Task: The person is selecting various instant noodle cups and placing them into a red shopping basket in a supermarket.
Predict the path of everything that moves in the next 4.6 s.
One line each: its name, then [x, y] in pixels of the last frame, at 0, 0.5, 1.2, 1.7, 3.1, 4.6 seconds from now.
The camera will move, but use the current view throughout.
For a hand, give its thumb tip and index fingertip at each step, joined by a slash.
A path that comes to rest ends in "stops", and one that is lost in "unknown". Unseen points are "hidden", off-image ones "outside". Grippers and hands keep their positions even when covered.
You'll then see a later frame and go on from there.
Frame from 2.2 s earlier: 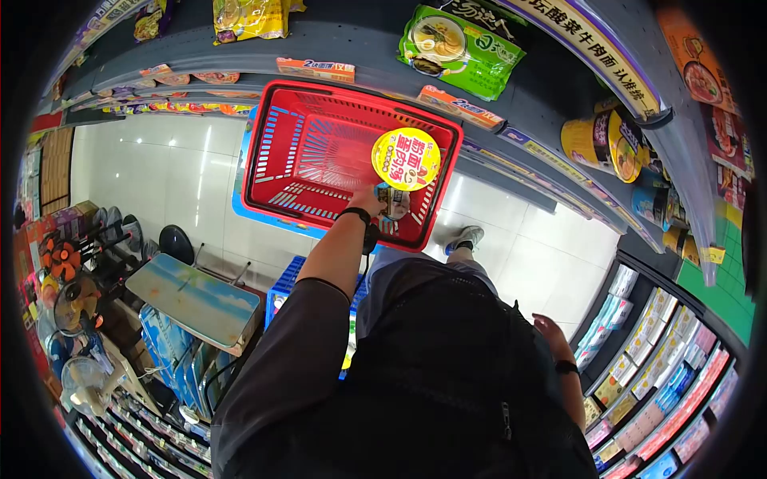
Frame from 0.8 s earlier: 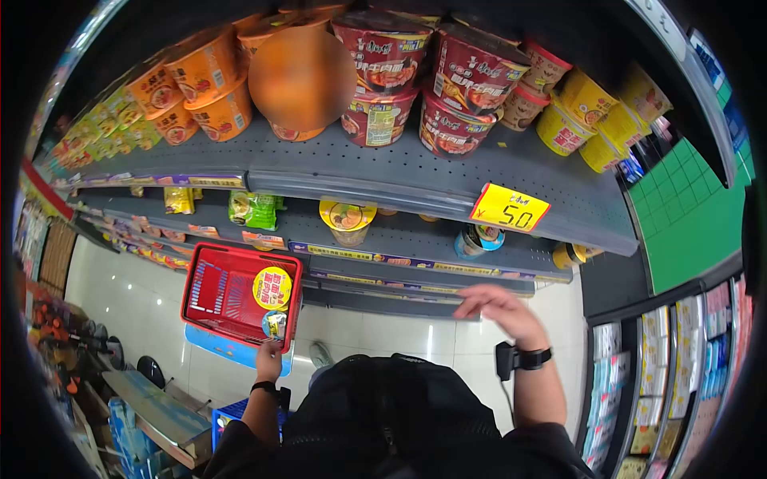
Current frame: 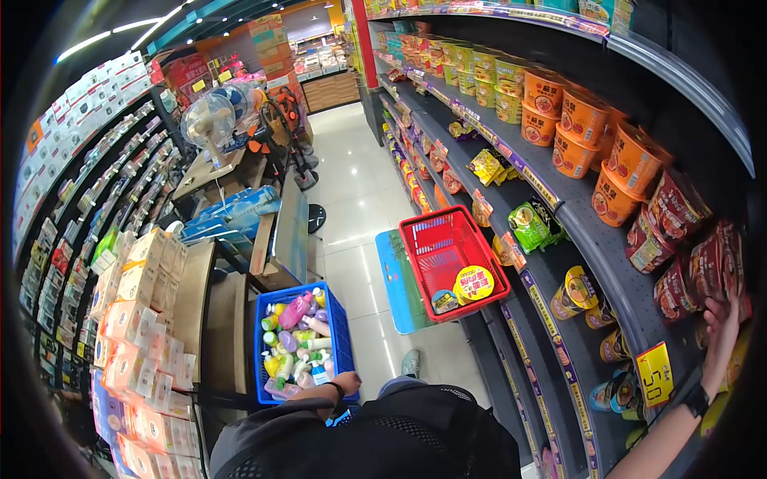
dark red noodle bowl: [719, 263] [585, 356] [463, 301] [414, 254] [446, 297] [450, 294]
left hand: [356, 385]/[356, 385] [427, 326]/[430, 325] [457, 282]/[465, 271] [407, 230]/[409, 225] [444, 273]/[445, 268] [442, 284]/[446, 256]
right hand: [733, 291]/[724, 289] [624, 380]/[635, 350] [492, 318]/[503, 296] [466, 386]/[468, 384] [449, 355]/[451, 359] [462, 364]/[461, 368]

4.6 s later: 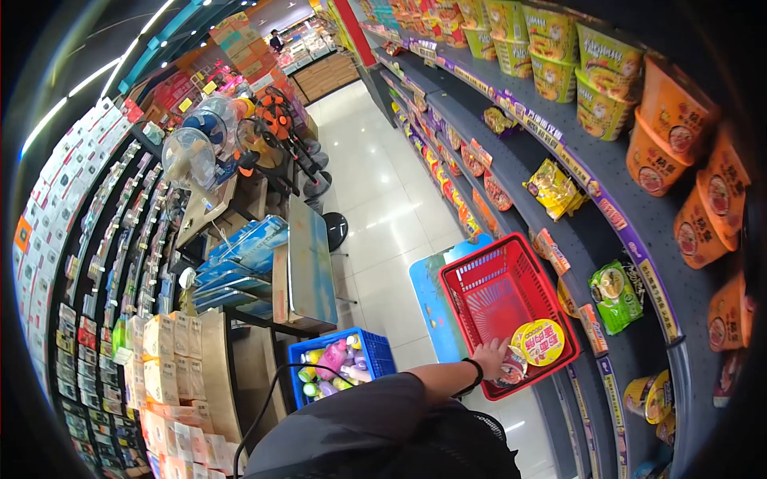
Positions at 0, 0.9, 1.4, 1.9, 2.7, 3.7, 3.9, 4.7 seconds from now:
dark red noodle bowl: hidden hidden hidden hidden [540, 381] [495, 319] [497, 317] [492, 323]
left hand: [502, 376]/[507, 336] [432, 428]/[435, 414] [435, 448]/[438, 434] [437, 446]/[440, 433] [543, 369]/[548, 346] [486, 308]/[482, 301] [489, 308]/[484, 298] [462, 333]/[460, 329]

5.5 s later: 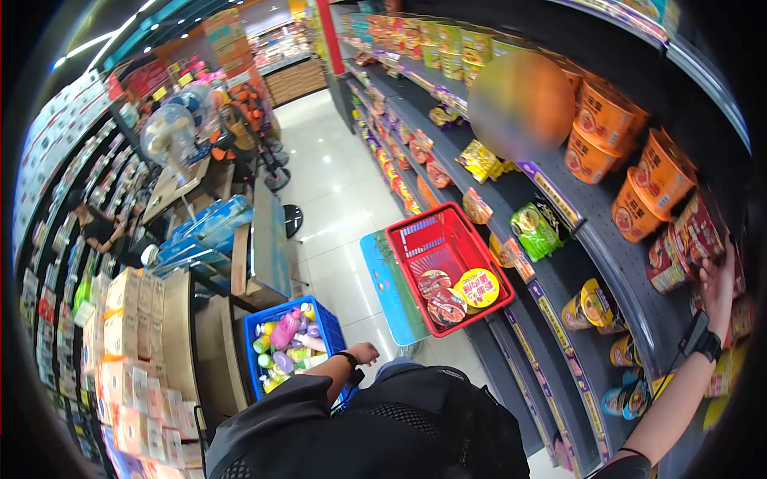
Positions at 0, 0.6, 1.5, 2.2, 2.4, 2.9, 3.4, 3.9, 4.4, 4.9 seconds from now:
dark red noodle bowl: [700, 231] [622, 323] [412, 263] [435, 257] [434, 265] stops
left hand: [378, 354]/[376, 356] [366, 346]/[366, 347] [399, 251]/[403, 253] [429, 246]/[425, 245] [432, 253]/[427, 251] [429, 261]/[424, 254] [431, 257]/[425, 244] [432, 256]/[430, 247] [417, 239]/[458, 235] [416, 244]/[465, 241]
right hand: [725, 250]/[725, 238] [638, 358]/[637, 334] [482, 296]/[485, 285] [420, 409]/[427, 414] [410, 412]/[416, 416] [417, 404]/[426, 406] [441, 392]/[446, 396] [567, 368]/[572, 357] [685, 258]/[694, 260] [687, 268]/[695, 270]

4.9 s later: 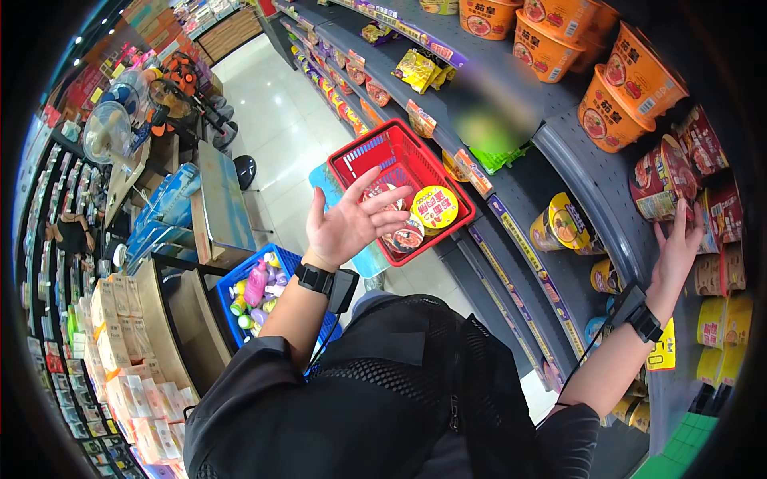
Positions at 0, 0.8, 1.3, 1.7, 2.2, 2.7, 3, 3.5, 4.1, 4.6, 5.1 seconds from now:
dark red noodle bowl: [663, 180] [606, 213] [436, 170] [376, 150] [378, 146] [397, 173] [403, 175] stops
orange noodle bowl: [644, 74] [644, 74] [644, 74] [644, 74] [644, 74] [644, 74] [644, 74] [644, 74] [644, 74] [659, 87] [527, 122]
left hand: [313, 182]/[381, 166] [401, 210]/[404, 200] [395, 159]/[405, 155] [353, 136]/[357, 132] [368, 136]/[362, 136] [391, 164]/[382, 166] [394, 166]/[387, 169] [374, 151]/[373, 147] [340, 257]/[337, 248] [317, 313]/[311, 306] [316, 225]/[310, 211]
right hand: [684, 201]/[691, 203] [661, 284]/[662, 229] [441, 215]/[464, 160] [422, 164]/[437, 126] [445, 300]/[456, 299] [405, 354]/[416, 360] [409, 346]/[418, 354] [436, 338]/[442, 341] [618, 173]/[632, 145] [649, 95]/[686, 91] [515, 186]/[598, 131]

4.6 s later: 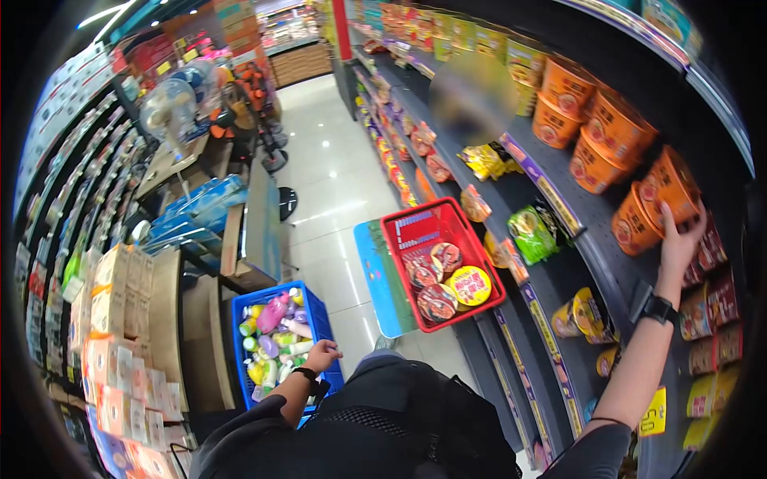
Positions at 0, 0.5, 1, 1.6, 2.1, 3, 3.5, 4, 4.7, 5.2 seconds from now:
orange noodle bowl: [671, 189] [571, 219] [423, 209] [418, 191] [446, 223] [444, 212] [444, 212] [450, 220] [414, 198] [476, 244]
left hand: [338, 354]/[333, 347] [363, 273]/[360, 259] [399, 181]/[415, 188] [407, 186]/[408, 197] [442, 220]/[438, 224] [388, 216]/[391, 218] [410, 220]/[409, 221] [444, 224]/[441, 226] [401, 199]/[401, 209] [457, 226]/[458, 237]
right hand: [662, 199]/[691, 192] [563, 265]/[622, 230] [420, 232]/[439, 196] [424, 332]/[462, 334] [343, 408]/[359, 420] [421, 387]/[428, 390] [405, 394]/[412, 397] [329, 408]/[337, 415] [459, 340]/[468, 340] [469, 277]/[509, 238]

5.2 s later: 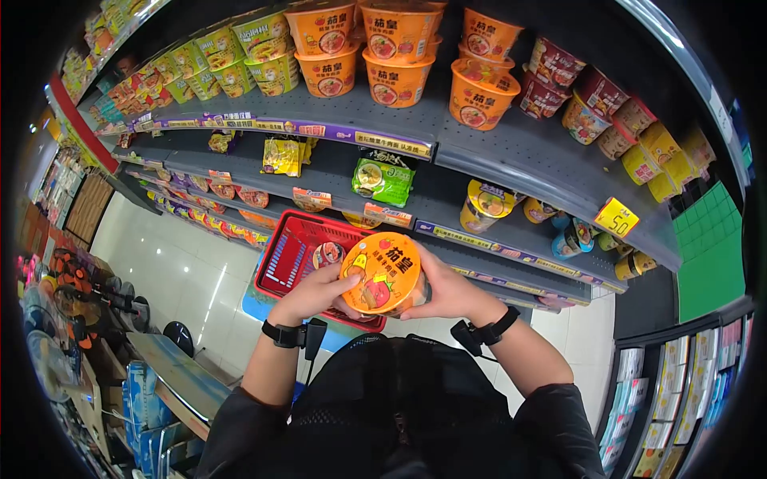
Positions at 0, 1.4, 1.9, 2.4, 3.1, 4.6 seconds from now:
dark red noodle bowl: [331, 291] [331, 291] [331, 291] [331, 292] [321, 276] [566, 152]
orange noodle bowl: [382, 273] [499, 54] stops
left hand: [351, 276]/[358, 278] [320, 371]/[336, 367] [321, 312]/[323, 314] [321, 282]/[312, 276] [311, 268]/[304, 262] [405, 270]/[414, 278]
right hand: [409, 311]/[408, 242] [523, 127]/[553, 91] [486, 378]/[493, 368] [473, 405]/[480, 397] [444, 408]/[450, 403] [591, 198]/[605, 147]

